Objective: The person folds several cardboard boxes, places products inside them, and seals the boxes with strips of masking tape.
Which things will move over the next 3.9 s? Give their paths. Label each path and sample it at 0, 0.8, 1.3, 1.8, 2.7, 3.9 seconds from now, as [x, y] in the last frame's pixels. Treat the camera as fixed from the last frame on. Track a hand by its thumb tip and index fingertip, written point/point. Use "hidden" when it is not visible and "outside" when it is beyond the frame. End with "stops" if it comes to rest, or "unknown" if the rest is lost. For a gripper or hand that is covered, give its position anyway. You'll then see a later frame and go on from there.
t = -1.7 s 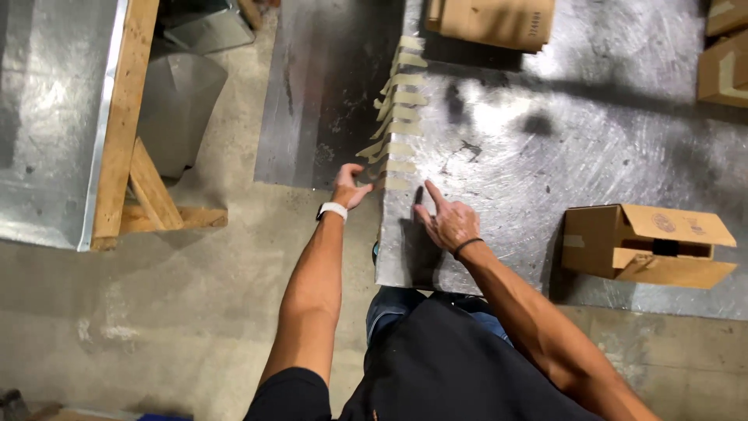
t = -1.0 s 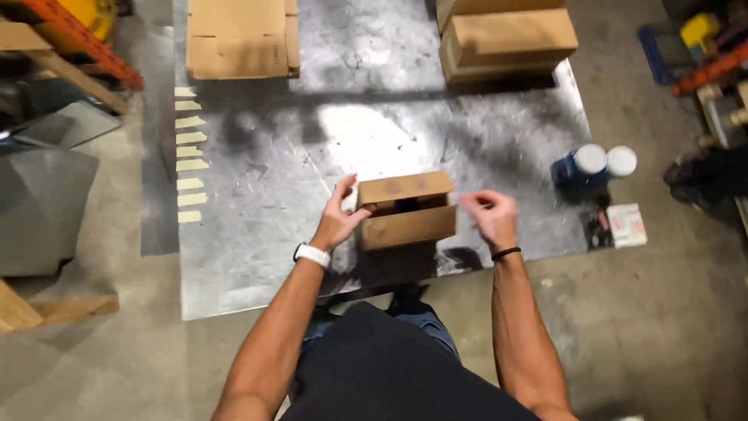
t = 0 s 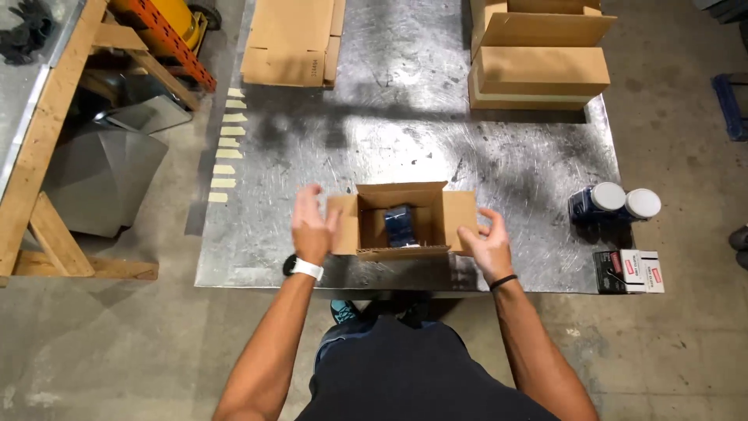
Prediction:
blue jar with white lid: [400, 227] [400, 227] [394, 213] [574, 176] [559, 203] [557, 204]
left hand: [330, 223]/[309, 208] [394, 276]/[373, 189] [393, 278]/[377, 188] [396, 279]/[388, 213] [396, 280]/[388, 214] [353, 210]/[357, 219]
right hand: [465, 228]/[473, 213] [383, 242]/[407, 223] [392, 238]/[419, 205] [579, 195]/[592, 150] [549, 220]/[555, 170] [450, 210]/[453, 205]

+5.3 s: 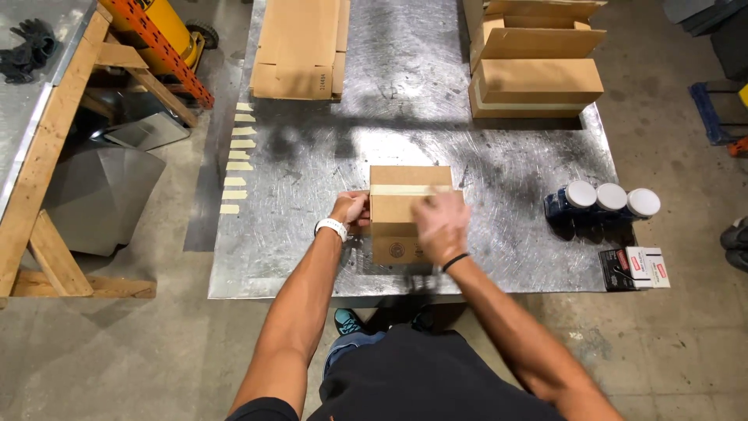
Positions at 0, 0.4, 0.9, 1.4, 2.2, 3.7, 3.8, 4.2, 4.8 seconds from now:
small cardboard box: [409, 213] [408, 210] [409, 212] [410, 212] [415, 208] [395, 192] stops
masking tape strip: [409, 189] [409, 189] [398, 185] [395, 186] [547, 190] [233, 227] [236, 228] [242, 228] [218, 221]
left hand: [371, 198]/[370, 196] [352, 173]/[356, 182] [382, 186]/[378, 190] [390, 201]/[390, 158] [417, 216]/[399, 172] [213, 228]/[219, 229] [215, 230]/[221, 232] [231, 231]/[237, 235] [219, 254]/[220, 248]
right hand: [418, 209]/[419, 211] [386, 220]/[401, 213] [385, 191]/[383, 187] [391, 187]/[394, 186] [558, 165]/[565, 171] [242, 217]/[254, 221] [245, 218]/[256, 222] [239, 220]/[252, 223] [218, 257]/[216, 219]

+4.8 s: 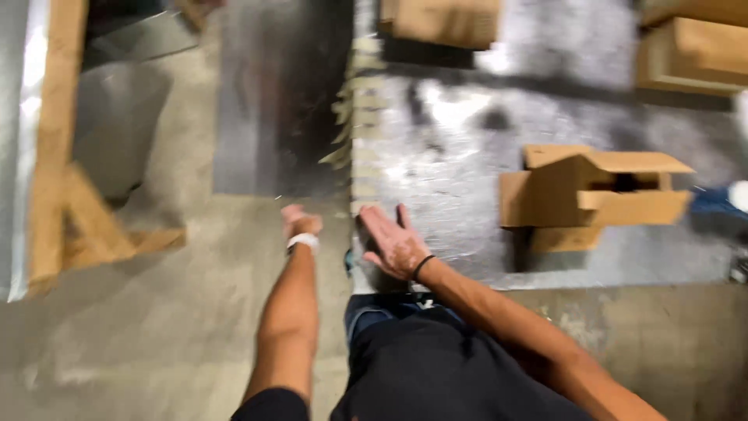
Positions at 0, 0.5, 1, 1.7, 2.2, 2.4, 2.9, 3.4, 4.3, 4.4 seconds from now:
small cardboard box: [590, 196] [590, 196] [610, 208] [649, 188] [550, 183] [559, 182] [577, 127] outside outside outside
left hand: [318, 224]/[312, 214] [493, 177]/[498, 166] [657, 228]/[577, 164] [621, 207]/[619, 181] [586, 248]/[567, 218] [571, 238]/[556, 226] [537, 191]/[528, 194] [459, 4]/outside [573, 81]/[557, 95] [613, 68]/[592, 81]
right hand: [368, 251]/[367, 208] [658, 173]/[646, 182] [641, 252]/[627, 177] [704, 178]/[679, 178] [583, 214]/[574, 215] [580, 213]/[580, 203] [621, 183]/[607, 164] [536, 217]/[547, 198] [719, 148]/[691, 149] outside/[735, 124]

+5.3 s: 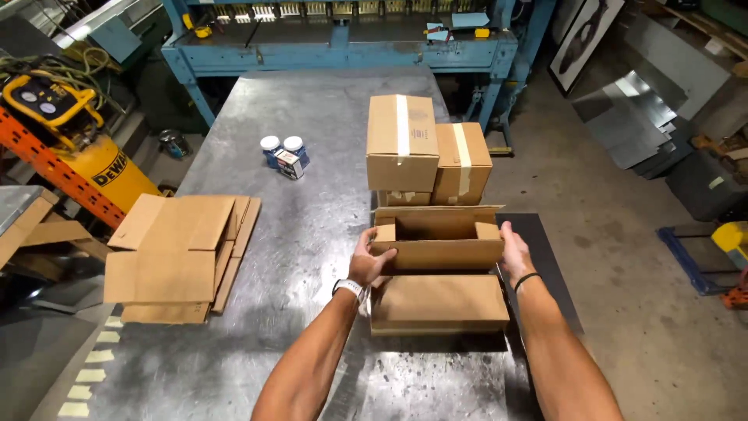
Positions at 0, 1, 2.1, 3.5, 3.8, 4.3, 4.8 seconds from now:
long cardboard box: [437, 239] outside outside outside outside outside outside
left hand: [396, 248]/[376, 226] outside outside outside outside outside outside
right hand: [503, 220]/[495, 234] outside outside outside outside outside outside

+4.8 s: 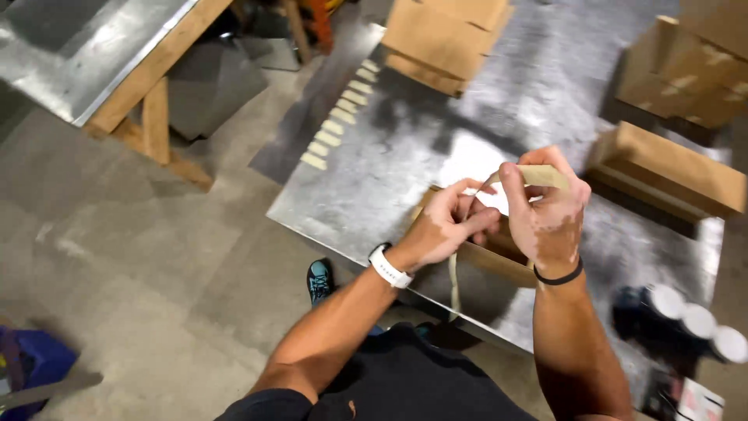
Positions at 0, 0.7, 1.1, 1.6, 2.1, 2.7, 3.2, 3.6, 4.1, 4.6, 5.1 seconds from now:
masking tape strip: [514, 179] [251, 143] [288, 166] [299, 172] [313, 174] stops
blue jar with white lid: hidden [471, 235] [471, 235] [471, 235] [471, 235] [471, 235] [471, 235] [471, 235] [471, 235] [474, 230] [528, 234]
left hand: [495, 218]/[489, 186] [252, 155]/[257, 159] [288, 174]/[289, 178] [297, 185]/[298, 190] [292, 198]/[299, 186] [322, 163]/[312, 142] [450, 239]/[477, 197] [461, 231]/[455, 176] [465, 235]/[450, 178] [469, 233]/[448, 177] [469, 235]/[448, 185]
right hand: [510, 165]/[517, 174] [300, 156]/[305, 155] [307, 173]/[315, 183] [316, 176]/[325, 185] [311, 191]/[329, 194] [443, 207]/[441, 202] [515, 265]/[534, 219] [534, 272]/[582, 233] [497, 237]/[517, 227] [462, 243]/[484, 241] [516, 245]/[540, 215]

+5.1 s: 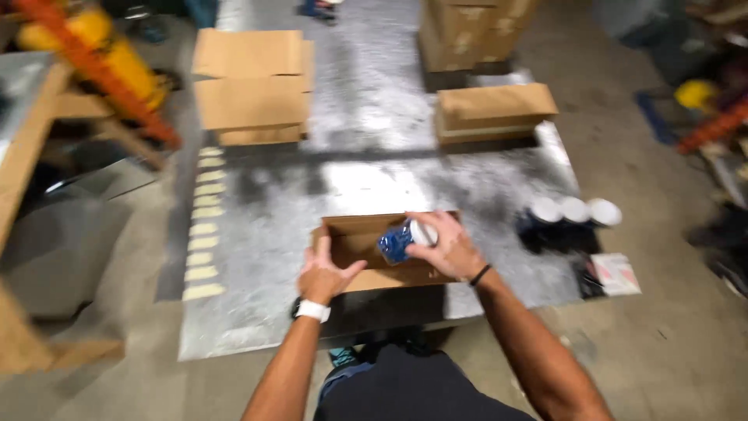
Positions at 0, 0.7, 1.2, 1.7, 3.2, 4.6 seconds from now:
long cardboard box: [383, 250] [380, 255] [375, 260] [397, 243] [376, 234] [374, 234]
blue jar with white lid: [407, 240] [595, 182] [588, 185] [580, 189] stops
left hand: [368, 265]/[328, 231] [375, 265]/[328, 229] [368, 270]/[321, 250] [302, 229]/[319, 244] [415, 242]/[405, 214] [412, 245]/[404, 213]
right hand: [406, 252]/[409, 216] [584, 182]/[606, 163] [557, 200]/[587, 177] [467, 194]/[467, 220] [446, 225]/[444, 222] [451, 213]/[453, 215]

